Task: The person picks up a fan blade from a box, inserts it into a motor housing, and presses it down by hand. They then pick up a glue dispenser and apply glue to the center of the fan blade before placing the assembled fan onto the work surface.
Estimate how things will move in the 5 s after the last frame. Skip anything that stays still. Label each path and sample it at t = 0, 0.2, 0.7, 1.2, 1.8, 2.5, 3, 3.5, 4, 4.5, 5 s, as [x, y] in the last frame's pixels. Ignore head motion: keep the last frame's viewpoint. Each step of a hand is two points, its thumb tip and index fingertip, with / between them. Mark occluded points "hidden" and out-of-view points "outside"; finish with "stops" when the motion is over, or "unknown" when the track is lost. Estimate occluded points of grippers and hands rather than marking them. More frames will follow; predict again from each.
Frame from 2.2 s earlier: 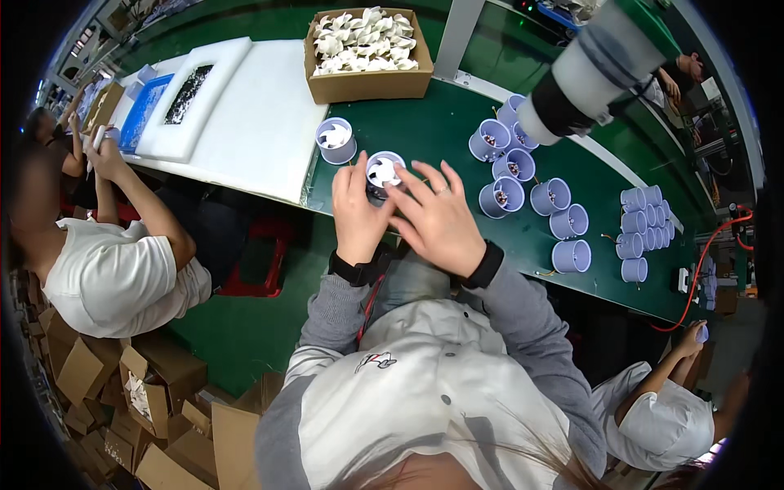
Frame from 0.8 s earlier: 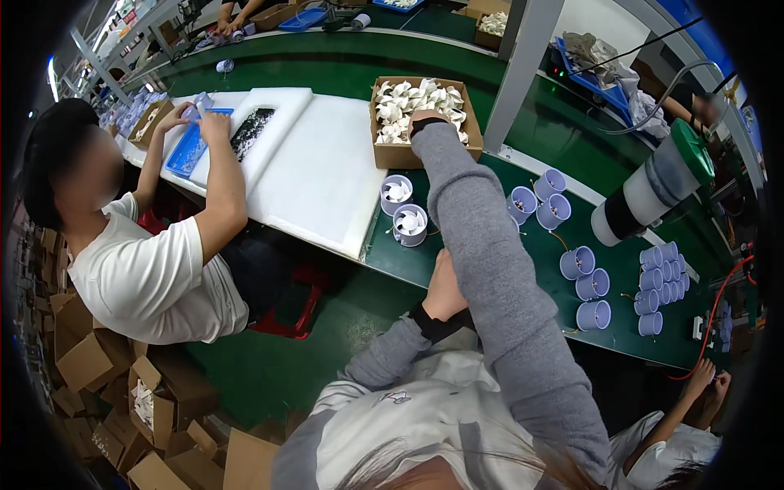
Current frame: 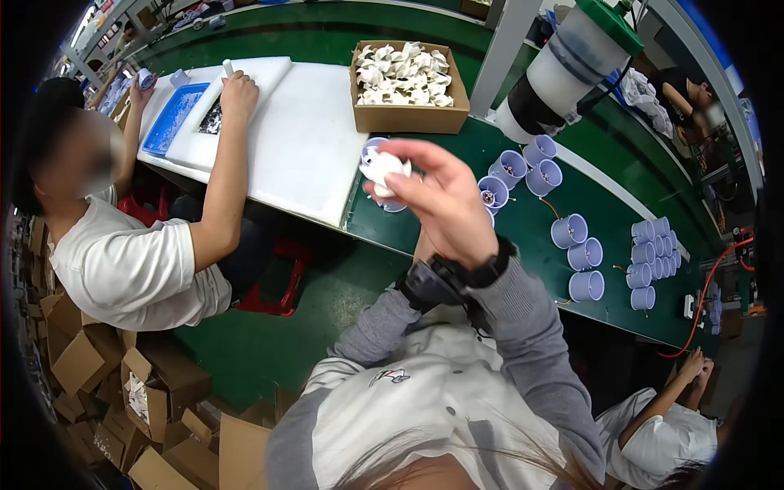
lavender motor housing: [476, 217] [476, 217] [472, 224] [467, 226] [468, 225] [448, 224] [425, 205] [416, 175] stops
lavender motor housing: [491, 194] [491, 194] [491, 194] [491, 194] [491, 194] [470, 197] [492, 216] [476, 230] [471, 240] [464, 229] [457, 219]
white fan blade: [385, 170] [474, 248] [523, 244] [473, 220] [470, 220] [447, 223] [424, 203] [416, 172] stops
white fan blade: hidden hidden hidden hidden hidden hidden hidden hidden hidden [366, 60] [523, 235]
left hand: [480, 250]/[466, 207] [477, 247]/[464, 206] [473, 242]/[462, 208] [471, 245]/[461, 209] [470, 244]/[460, 209] [452, 246]/[440, 205] [423, 229]/[401, 190] [467, 251]/[464, 206] [477, 252]/[466, 205] [475, 247]/[464, 213] [474, 250]/[458, 207]
right hand: [389, 174]/[378, 142] [495, 257]/[456, 228] [529, 250]/[515, 218] [478, 233]/[471, 213] [469, 244]/[471, 229] [481, 223]/[479, 197] [488, 238]/[501, 206] [483, 254]/[484, 206] [417, 75]/[419, 74] [380, 70]/[373, 53] [558, 234]/[510, 192]

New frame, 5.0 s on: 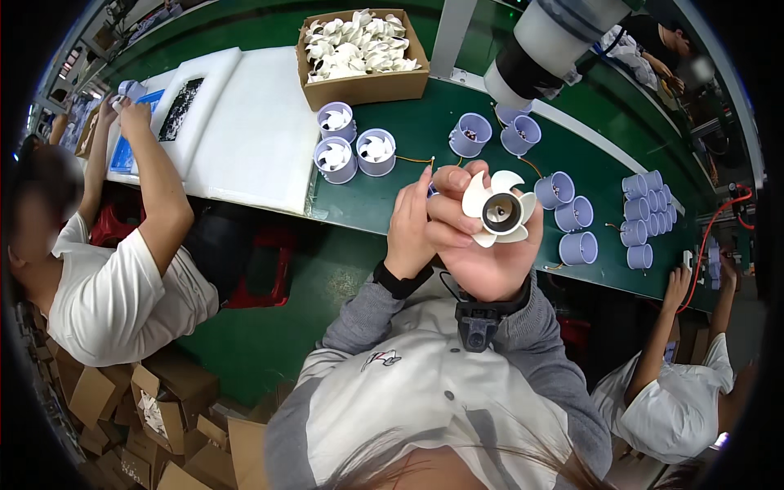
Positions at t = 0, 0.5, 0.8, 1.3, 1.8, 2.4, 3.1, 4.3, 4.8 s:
lavender motor housing: [432, 190] [442, 202] [439, 202] [443, 204] [435, 211] [444, 203] [371, 179] stops
white fan blade: [499, 209] [451, 199] [441, 197] [445, 199] [444, 199] [444, 198] [370, 176] stops
left hand: [455, 221]/[433, 177] [452, 214]/[422, 163] [449, 214]/[421, 165] [453, 220]/[426, 167] [452, 221]/[426, 166] [449, 219]/[424, 166] [435, 192]/[407, 153] [463, 221]/[444, 175] [457, 216]/[447, 175]
right hand: [540, 206]/[479, 161] [453, 211]/[452, 193] [450, 209]/[449, 193] [455, 212]/[457, 195] [443, 204]/[436, 186] [450, 222]/[451, 203] [445, 293]/[437, 273] [372, 46]/[374, 47] [345, 31]/[347, 22]

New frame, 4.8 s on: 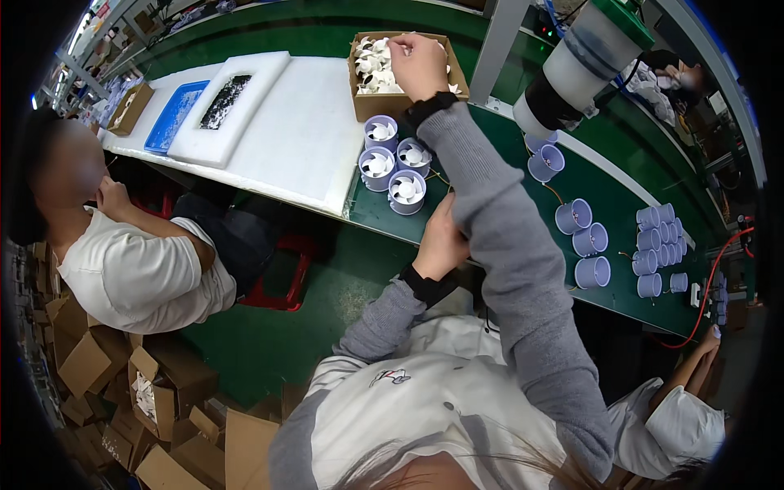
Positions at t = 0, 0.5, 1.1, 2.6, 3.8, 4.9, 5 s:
lavender motor housing: hidden [476, 208] [478, 207] [483, 208] [379, 170] stops
lavender motor housing: [545, 163] [545, 163] [545, 163] [545, 163] hidden [451, 204] [451, 205]
white fan blade: [398, 49] [521, 233] [495, 218] [464, 209] [367, 173] stops
left hand: [479, 234]/[473, 194] [476, 230]/[466, 189] [476, 229]/[465, 188] [470, 227]/[456, 186] [495, 233]/[477, 197] [469, 216]/[442, 184] [469, 215]/[442, 184]
right hand: [389, 52]/[390, 44] [547, 248]/[521, 199] [507, 231]/[510, 200] [480, 240]/[480, 211] [450, 200]/[445, 179] [408, 68]/[408, 63] [409, 70]/[409, 65]

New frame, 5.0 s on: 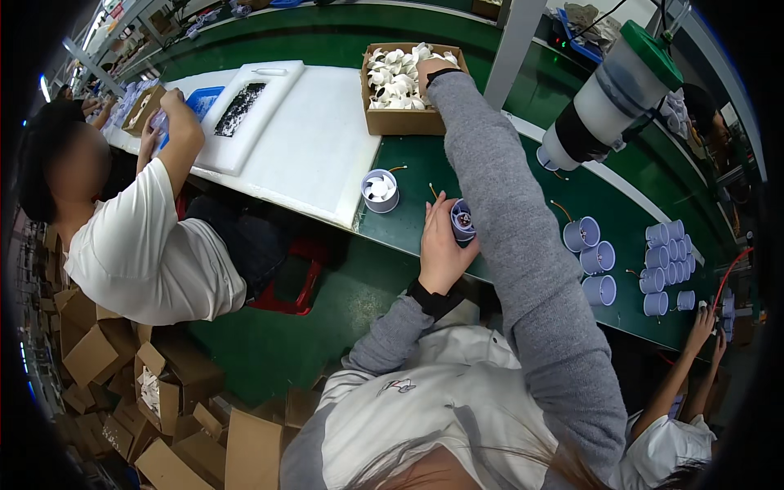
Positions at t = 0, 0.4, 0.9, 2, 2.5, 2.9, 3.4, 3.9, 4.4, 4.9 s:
lavender motor housing: [462, 220] [464, 220] [462, 224] [461, 228] [461, 228] [394, 182] stops
lavender motor housing: [546, 159] [546, 159] [546, 159] [546, 159] [546, 159] [546, 159] [519, 178] [488, 200] [453, 223] [461, 214]
white fan blade: hidden [400, 34] [522, 232] [464, 223] [464, 224] [394, 178] stops
left hand: [479, 231]/[454, 199] [473, 233]/[450, 203] [473, 237]/[454, 205] [469, 236]/[455, 206] [465, 239]/[450, 207] [466, 198]/[464, 170] [544, 162]/[543, 137] [474, 228]/[466, 197] stops
right hand: [425, 81]/[425, 76] [399, 39]/[407, 32] [543, 236]/[507, 219] [467, 249]/[471, 236] [463, 258]/[465, 232] [507, 328]/[512, 308] [521, 337]/[523, 325] [427, 150]/[421, 134] [398, 105]/[406, 92] [386, 70]/[401, 60]

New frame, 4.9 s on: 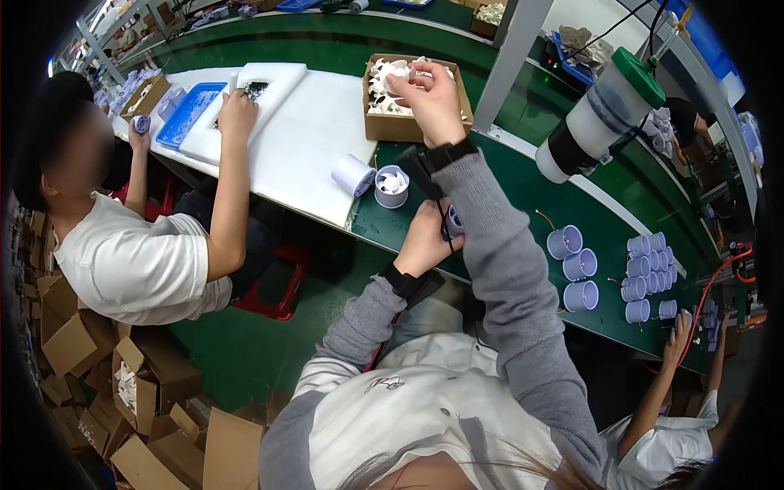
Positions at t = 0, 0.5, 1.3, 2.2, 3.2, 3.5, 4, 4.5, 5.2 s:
lavender motor housing: [454, 220] [460, 217] [461, 220] [459, 224] [464, 219] [435, 191] [424, 183] stops
lavender motor housing: [579, 265] [579, 265] [579, 265] [579, 265] [579, 265] [579, 265] [579, 265] [556, 263] hidden
lavender motor housing: [581, 295] [581, 295] [581, 295] [581, 295] [581, 295] [581, 295] [581, 295] [570, 285] [549, 251]
white fan blade: [396, 77] [522, 244] [508, 262] [463, 221] [465, 215] [435, 189] [425, 179] stops
left hand: [463, 235]/[456, 206] [462, 236]/[453, 200] [463, 239]/[455, 203] [459, 242]/[456, 205] [463, 236]/[459, 197] [438, 210]/[415, 173] [564, 264]/[589, 228] [539, 275]/[563, 248] [482, 234]/[468, 196]
right hand: [390, 77]/[404, 68] [529, 241]/[498, 219] [510, 272]/[509, 256] [467, 230]/[464, 216] [465, 234]/[466, 215] [474, 283]/[471, 257] [570, 338]/[589, 321] [556, 288]/[579, 253] [398, 164]/[390, 149]

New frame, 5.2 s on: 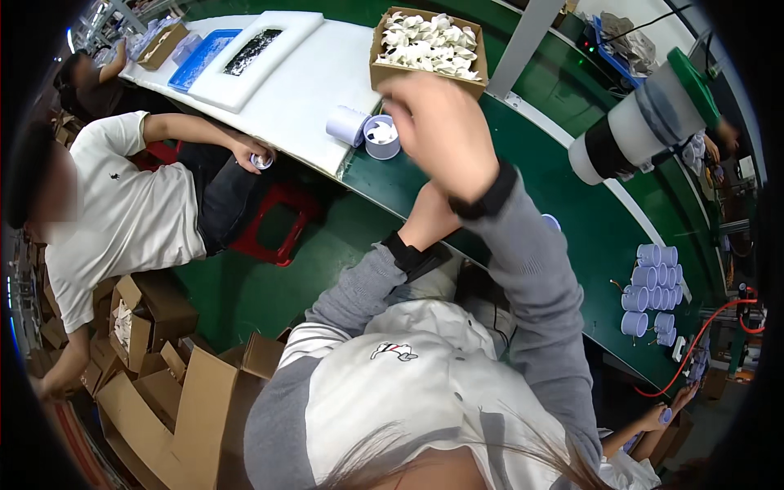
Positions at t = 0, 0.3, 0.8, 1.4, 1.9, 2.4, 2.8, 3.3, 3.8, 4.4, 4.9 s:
lavender motor housing: hidden hidden hidden [483, 192] [473, 202] [472, 203] [471, 204] [468, 202] stops
white fan blade: hidden hidden hidden [457, 215] [537, 246] [517, 224] [493, 202] [470, 196] [471, 198] [471, 204] [468, 195]
left hand: [482, 202]/[472, 158] [482, 215]/[482, 179] [484, 219]/[485, 188] [477, 212]/[476, 180] [478, 222]/[474, 177] [479, 223]/[473, 179] [478, 224]/[473, 181] [473, 218]/[469, 180] [475, 223]/[468, 185] unknown
right hand: [394, 107]/[388, 92] [403, 50]/[401, 47] [408, 47]/[416, 39] [487, 215]/[465, 173] [548, 256]/[530, 223] [534, 234]/[518, 207] [496, 220]/[502, 193] [480, 216]/[476, 197] [487, 214]/[481, 197] [487, 210]/[473, 193] [485, 202]/[479, 185]

